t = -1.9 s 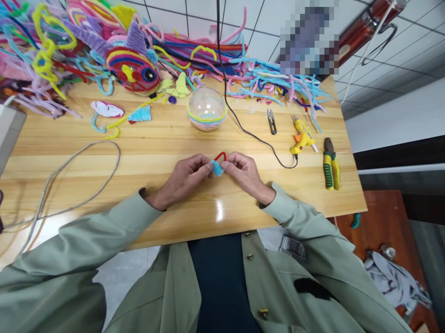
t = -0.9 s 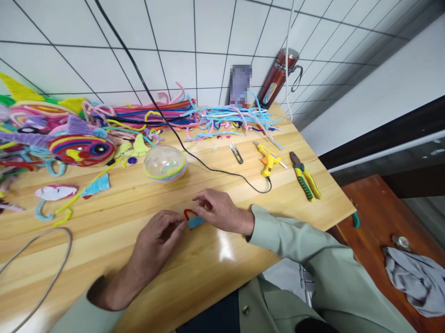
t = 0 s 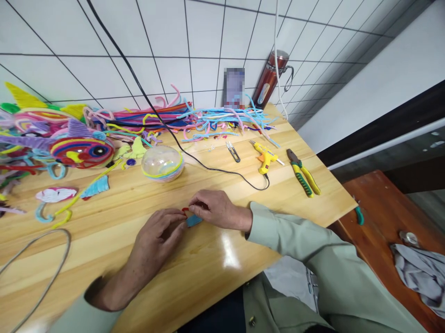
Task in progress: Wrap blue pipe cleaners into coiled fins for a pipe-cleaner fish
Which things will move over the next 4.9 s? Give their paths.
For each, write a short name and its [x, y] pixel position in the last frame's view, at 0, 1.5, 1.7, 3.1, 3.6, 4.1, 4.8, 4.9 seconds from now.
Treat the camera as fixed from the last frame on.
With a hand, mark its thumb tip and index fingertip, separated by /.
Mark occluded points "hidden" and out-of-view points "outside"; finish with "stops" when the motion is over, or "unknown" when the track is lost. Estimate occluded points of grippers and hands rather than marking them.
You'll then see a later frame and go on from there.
long light blue pipe cleaner: hidden hidden hidden [295, 93] [292, 85] [288, 72] [364, 70] [376, 71]
right hand: [188, 208]/[190, 207] [270, 125]/[264, 123] [273, 122]/[270, 120] [298, 96]/[292, 90] unknown

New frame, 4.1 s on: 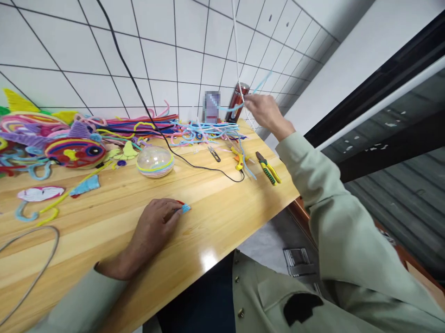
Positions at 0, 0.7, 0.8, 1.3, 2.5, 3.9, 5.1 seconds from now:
long light blue pipe cleaner: [249, 98] [287, 100] [292, 101] [317, 112] [251, 169] [205, 90] hidden
pale pink pipe cleaner: hidden [208, 145] [208, 145] [208, 145] [183, 164] [181, 161] [200, 158]
left hand: [181, 209]/[185, 210] [182, 209]/[184, 210] [182, 209]/[183, 210] [194, 182]/[195, 177] [242, 169]/[239, 173] [186, 218]/[193, 214] [181, 215]/[187, 212]
right hand: [254, 85]/[253, 84] [294, 93]/[290, 90] [300, 95]/[297, 91] [320, 107]/[312, 103] [261, 164]/[259, 159] [220, 102]/[219, 102] [208, 165]/[208, 167]

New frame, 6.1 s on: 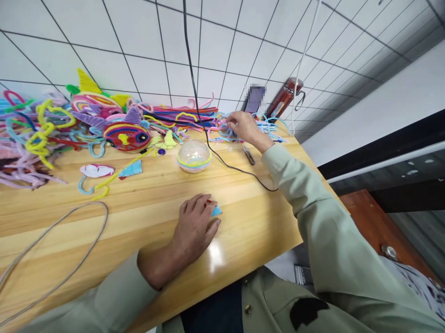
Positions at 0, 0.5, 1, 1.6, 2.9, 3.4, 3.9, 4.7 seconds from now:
right hand: [231, 124]/[226, 124] [225, 115]/[220, 116] [218, 115]/[215, 115] [262, 118]/[257, 117] [251, 122]/[246, 123] [274, 114]/[269, 116] [271, 126]/[274, 126] [275, 116]/[276, 116]

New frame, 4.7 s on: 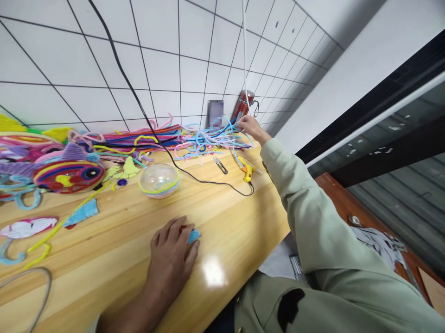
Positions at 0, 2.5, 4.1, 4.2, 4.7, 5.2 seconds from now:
long light blue pipe cleaner: hidden hidden [224, 121] [221, 114] [242, 82] [250, 233]
left hand: [190, 237]/[193, 228] [188, 240]/[192, 230] [189, 238]/[192, 228] [190, 238]/[193, 229] [190, 237]/[193, 228] [184, 233]/[182, 220]

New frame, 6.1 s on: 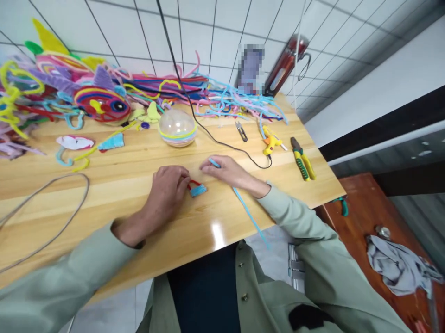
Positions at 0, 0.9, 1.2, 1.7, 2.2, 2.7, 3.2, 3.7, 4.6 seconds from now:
red and blue pipe-cleaner fin: [197, 189] [200, 168] [194, 171] [193, 174] [192, 173] [193, 172] [192, 170] [189, 170] [190, 176]
long light blue pipe cleaner: [243, 203] [242, 200] [236, 201] [237, 204] [241, 204] [241, 204] [239, 206] [233, 202] [234, 197]
left hand: [188, 177]/[190, 181] [193, 174]/[189, 169] [195, 173]/[193, 177] [193, 172]/[191, 179] [195, 172]/[189, 178] [193, 173]/[188, 178] [189, 169]/[186, 175] [188, 168]/[185, 172] [188, 175]/[186, 179]
right hand: [200, 168]/[202, 171] [196, 165]/[204, 171] [193, 172]/[202, 176] [190, 176]/[203, 178] [190, 174]/[201, 178] [189, 175]/[202, 178] [200, 165]/[203, 174] [192, 172]/[192, 174] [203, 160]/[200, 161]

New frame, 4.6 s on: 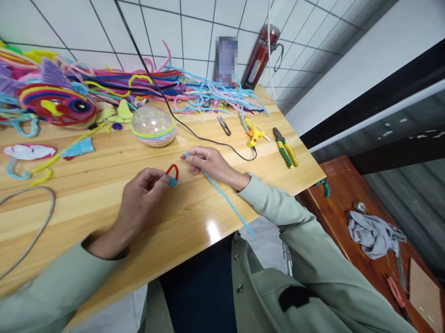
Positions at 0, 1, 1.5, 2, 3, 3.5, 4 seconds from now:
long light blue pipe cleaner: [221, 192] [242, 216] [223, 145] [200, 145] [224, 169] [200, 191] [199, 208]
left hand: [170, 176]/[169, 180] [172, 180]/[171, 185] [166, 175]/[166, 185] [165, 175]/[157, 182] [171, 187]/[165, 188] [162, 176]/[172, 183] [166, 179]/[179, 193]
right hand: [184, 158]/[181, 160] [166, 183]/[176, 178] [169, 174]/[177, 173] [161, 184]/[175, 187] [176, 181]/[176, 182] [211, 139]/[208, 135] unknown

